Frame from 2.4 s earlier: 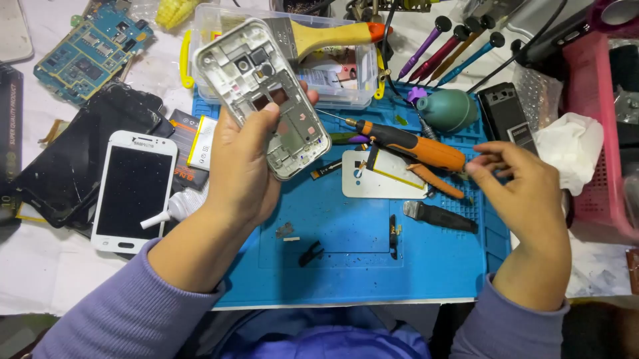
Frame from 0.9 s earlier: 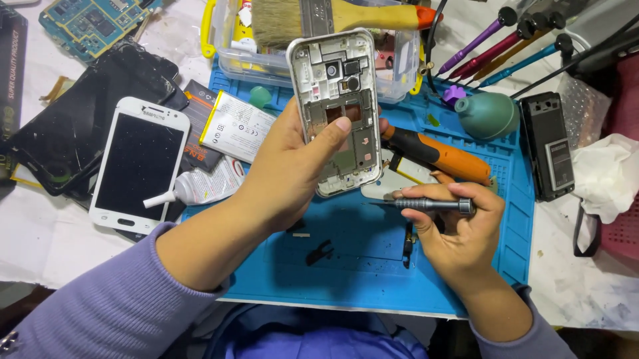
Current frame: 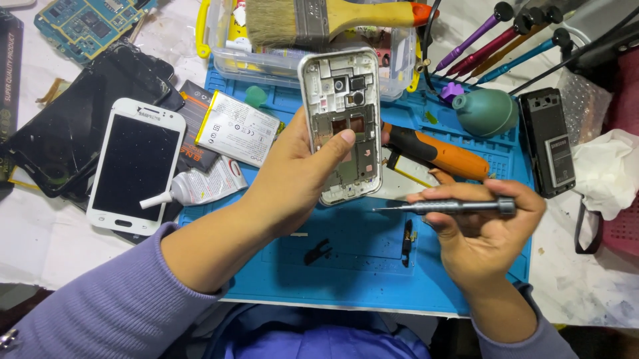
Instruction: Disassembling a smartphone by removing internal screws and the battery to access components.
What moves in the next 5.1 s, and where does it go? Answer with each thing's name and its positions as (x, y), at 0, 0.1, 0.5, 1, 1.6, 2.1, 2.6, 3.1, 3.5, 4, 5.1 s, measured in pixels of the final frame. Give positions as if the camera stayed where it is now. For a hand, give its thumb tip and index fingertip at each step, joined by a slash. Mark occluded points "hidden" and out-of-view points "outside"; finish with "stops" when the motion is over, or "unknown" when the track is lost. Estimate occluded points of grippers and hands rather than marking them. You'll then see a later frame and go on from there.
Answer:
white smartphone inner frame: (341, 127) (351, 137) (372, 173) (373, 174) (372, 178) (380, 184) (385, 186) (402, 184) (400, 194) (399, 190) (392, 173)
dark gray metal precision screwdriver: (452, 207) (470, 209) (469, 213) (456, 215) (459, 216) (467, 223) (470, 222) (511, 220) (518, 216) (513, 220) (514, 243)
left hand: (352, 135)/(355, 102) (362, 141)/(369, 117) (379, 178)/(389, 154) (381, 176)/(395, 157) (378, 172)/(394, 160) (375, 207)/(405, 173) (380, 208)/(411, 179) (406, 193)/(420, 153) (411, 223)/(407, 220) (405, 221)/(407, 221) (390, 192)/(363, 103)
right hand: (431, 217)/(489, 193) (456, 212)/(510, 194) (450, 221)/(501, 198) (439, 229)/(488, 202) (443, 228)/(494, 201) (450, 233)/(507, 208) (454, 235)/(510, 206) (490, 231)/(556, 209) (494, 222)/(566, 207) (492, 229)/(561, 211) (490, 247)/(576, 237)

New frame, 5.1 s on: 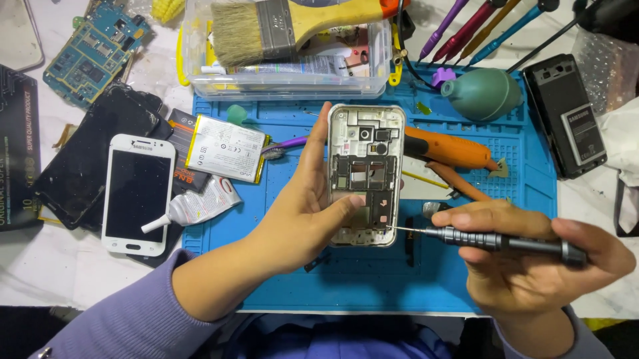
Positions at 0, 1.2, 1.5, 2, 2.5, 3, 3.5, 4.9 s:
white smartphone inner frame: (364, 176) (364, 173) (360, 172) (342, 157) (352, 151) (352, 149) (351, 150) (328, 130)
dark gray metal precision screwdriver: (491, 241) (440, 270) (424, 274) (409, 239) (392, 232) (390, 230) (397, 232) (412, 217)
left hand: (361, 196)/(329, 108) (355, 201)/(329, 114) (352, 201)/(325, 119) (342, 196)/(324, 121) (338, 196)/(340, 125) (335, 193)/(342, 126) (342, 190)/(339, 124) (323, 173)/(305, 99)
right hand: (469, 246)/(554, 231) (417, 275)/(427, 249) (412, 281)/(414, 252) (394, 258)/(431, 243) (385, 241)/(398, 229) (379, 244)/(396, 224) (389, 253)/(400, 224) (411, 229)/(414, 203)

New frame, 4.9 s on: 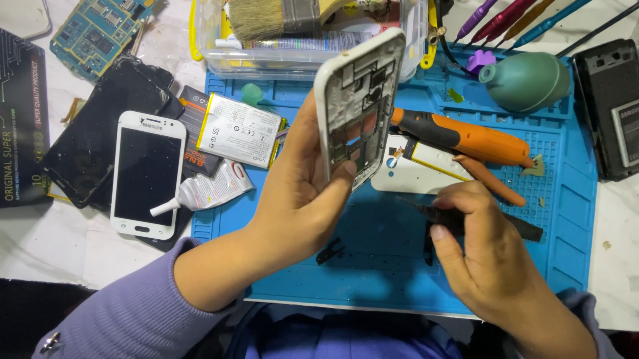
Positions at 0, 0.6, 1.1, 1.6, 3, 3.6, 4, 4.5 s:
white smartphone inner frame: (358, 114) (348, 109) (346, 104) (347, 108) (372, 124) (377, 126) (387, 132) (367, 131)
dark gray metal precision screwdriver: (441, 214) (415, 221) (398, 230) (381, 241) (422, 235) stops
left hand: (349, 162)/(335, 77) (342, 158)/(324, 75) (337, 158)/(319, 73) (336, 158)/(320, 72) (360, 168)/(351, 82) (357, 179)/(353, 93) (361, 183)/(375, 99) (362, 168)/(348, 83)
right hand: (439, 227)/(444, 199) (426, 225)/(379, 200) (409, 234)/(372, 217) (386, 235)/(350, 222) (409, 241)/(404, 214) (408, 242)/(401, 214) (406, 242)/(398, 210) (414, 242)/(400, 214)

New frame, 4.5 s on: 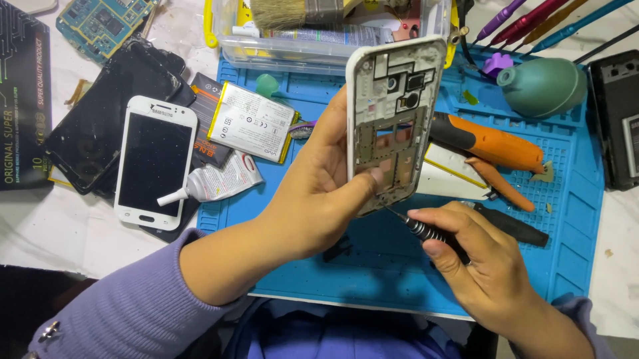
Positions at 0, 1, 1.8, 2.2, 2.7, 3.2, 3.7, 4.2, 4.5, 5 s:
white smartphone inner frame: (392, 128) (379, 131) (386, 130) (378, 129) (384, 135) (382, 133) (381, 137) stops
dark gray metal precision screwdriver: (433, 234) (431, 230) (436, 230) (443, 232) (441, 232) (441, 231) (445, 229) (439, 229) stops
left hand: (385, 165)/(375, 77) (381, 165)/(368, 81) (397, 201)/(386, 88) (396, 193)/(388, 97) (396, 195)/(396, 110) (397, 193)/(396, 112) (388, 197)/(392, 116) (385, 195)/(388, 116) stops
right hand: (429, 243)/(415, 214) (424, 238)/(419, 209) (429, 238)/(423, 211) (439, 238)/(436, 211) (436, 237)/(435, 211) (437, 236)/(433, 209) (439, 234)/(438, 210) (433, 232)/(436, 214) stops

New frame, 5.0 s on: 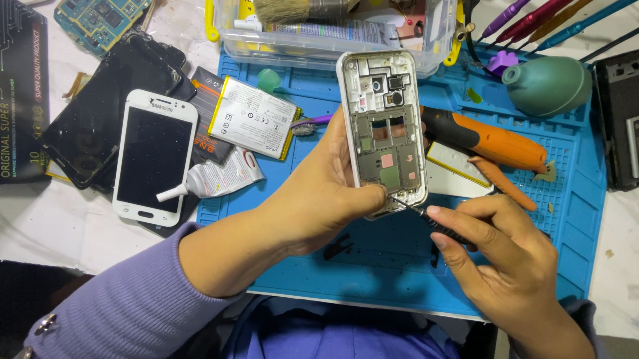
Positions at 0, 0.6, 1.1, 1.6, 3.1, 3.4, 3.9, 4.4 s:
white smartphone inner frame: (382, 134) (385, 134) (386, 134) (386, 132) (414, 179) (407, 172) stops
dark gray metal precision screwdriver: (442, 227) (442, 228) (442, 229) (441, 229) (505, 234) (500, 236) (492, 240) (492, 241)
left hand: (385, 193)/(393, 112) (393, 196)/(398, 115) (390, 195)/(396, 118) (388, 183)/(397, 109) (403, 184)/(428, 143) (398, 175)/(429, 127) (390, 144)/(435, 118) (357, 115)/(441, 136)
right hand: (437, 233)/(438, 211) (437, 232)/(438, 209) (438, 233)/(436, 210) (439, 233)/(437, 213) (487, 233)/(502, 210) (485, 236)/(497, 215) (478, 242)/(490, 220) (478, 243)/(490, 222)

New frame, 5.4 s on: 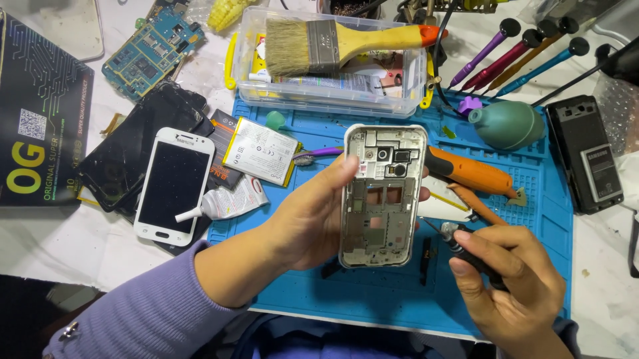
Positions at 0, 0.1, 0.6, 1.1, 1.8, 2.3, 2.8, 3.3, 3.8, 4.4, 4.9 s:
white smartphone inner frame: (381, 196) (383, 196) (386, 200) (388, 201) (374, 182) (368, 174) (366, 177) (368, 180) (367, 188) (366, 191) (368, 164)
dark gray metal precision screwdriver: (467, 255) (466, 255) (469, 256) (470, 257) (436, 262) (421, 261) (421, 255) (417, 260) (428, 262) (436, 253) (461, 273)
left hand: (354, 157)/(415, 169) (389, 219)/(415, 168) (386, 221)/(406, 171) (388, 221)/(411, 171) (378, 186)/(394, 141) (374, 183)/(387, 139) (372, 201)/(397, 152) (373, 192)/(397, 150) (374, 170)/(406, 169) (368, 165)/(410, 175) (369, 147)/(409, 140)
right hand: (458, 257)/(466, 238) (457, 257)/(464, 238) (459, 259)/(467, 239) (460, 260)/(469, 241) (434, 269)/(432, 251) (419, 265)/(416, 248) (423, 260)/(418, 243) (417, 269)/(409, 255) (428, 269)/(422, 250) (442, 266)/(436, 244) (468, 289)/(458, 261)

